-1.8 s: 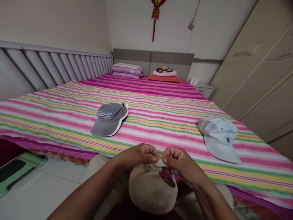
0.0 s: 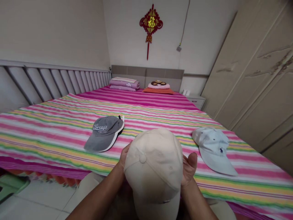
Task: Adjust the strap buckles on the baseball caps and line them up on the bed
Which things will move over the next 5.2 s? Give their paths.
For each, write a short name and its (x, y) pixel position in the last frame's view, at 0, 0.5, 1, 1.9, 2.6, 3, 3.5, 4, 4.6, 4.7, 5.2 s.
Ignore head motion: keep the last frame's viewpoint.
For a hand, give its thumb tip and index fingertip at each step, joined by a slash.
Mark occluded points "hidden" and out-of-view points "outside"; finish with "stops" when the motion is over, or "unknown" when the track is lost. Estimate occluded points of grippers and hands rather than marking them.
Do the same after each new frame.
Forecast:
beige baseball cap: (154, 171) (157, 175) (157, 172) (159, 165) (165, 166) (171, 158) (179, 142) (181, 140) stops
left hand: (133, 143)/(141, 146) (136, 152)/(143, 153) (137, 144)/(148, 147) (140, 141)/(149, 141) (149, 147)/(155, 148) (157, 141)/(161, 141) (166, 130)/(169, 131) (171, 130)/(173, 132) (172, 138)/(170, 134) (173, 139)/(169, 133) (173, 136)/(168, 130)
right hand: (190, 151)/(171, 150) (178, 146)/(168, 148) (175, 147)/(169, 149) (180, 150)/(170, 150) (183, 148)/(174, 147) (197, 158)/(183, 156) (193, 158)/(192, 163) (194, 152)/(195, 158) (195, 156)/(197, 160) stops

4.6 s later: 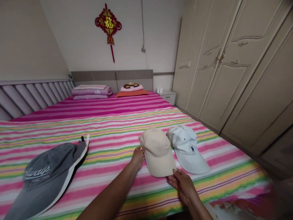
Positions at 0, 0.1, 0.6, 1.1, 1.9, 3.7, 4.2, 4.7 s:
grey "Always" baseball cap: (45, 175) (45, 175) (45, 175) (45, 175) (45, 175) (45, 176) (31, 178) (97, 211)
left hand: (147, 150)/(144, 145) (147, 151)/(144, 144) (147, 148)/(142, 141) (149, 148)/(146, 143) (137, 181)/(138, 171) (16, 214)/(13, 217) (9, 215)/outside outside
right hand: (170, 167)/(174, 169) (170, 168)/(175, 167) (170, 168)/(174, 167) (170, 168)/(175, 167) (154, 185)/(154, 188) unknown

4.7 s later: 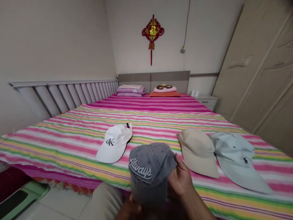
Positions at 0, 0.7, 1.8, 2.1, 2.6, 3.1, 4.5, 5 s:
grey "Always" baseball cap: (150, 172) (163, 190) outside outside outside outside outside outside
left hand: (141, 208)/(146, 189) (139, 168)/(149, 171) (153, 178)/(155, 174) (155, 177)/(157, 178) (157, 179)/(157, 174) (154, 177)/(153, 173) (155, 183)/(152, 178) (155, 179)/(152, 181)
right hand: (176, 154)/(166, 155) (176, 165)/(173, 169) (188, 183)/(182, 178) (183, 175)/(177, 176) (167, 172)/(163, 175) (162, 174)/(162, 176) (157, 178)/(155, 173) (155, 186)/(155, 181)

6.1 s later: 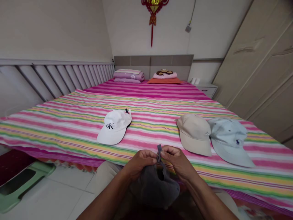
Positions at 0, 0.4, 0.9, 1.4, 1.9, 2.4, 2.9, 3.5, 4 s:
grey "Always" baseball cap: (157, 188) (158, 188) (160, 189) (159, 189) (160, 189) (161, 191) (159, 193) (162, 189) (163, 189)
left hand: (157, 161)/(158, 158) (158, 162)/(159, 160) (161, 163)/(160, 163) (159, 162)/(155, 161) (159, 162)/(156, 161) (161, 163)/(158, 163) (161, 162)/(160, 161) (156, 159)/(155, 160) (151, 156)/(155, 162)
right hand: (161, 152)/(161, 154) (163, 152)/(163, 155) (166, 148)/(167, 156) (162, 154)/(164, 156) (162, 159)/(163, 159) (163, 153)/(164, 154) (156, 162)/(151, 162) (160, 159)/(164, 167) (160, 159)/(163, 166)

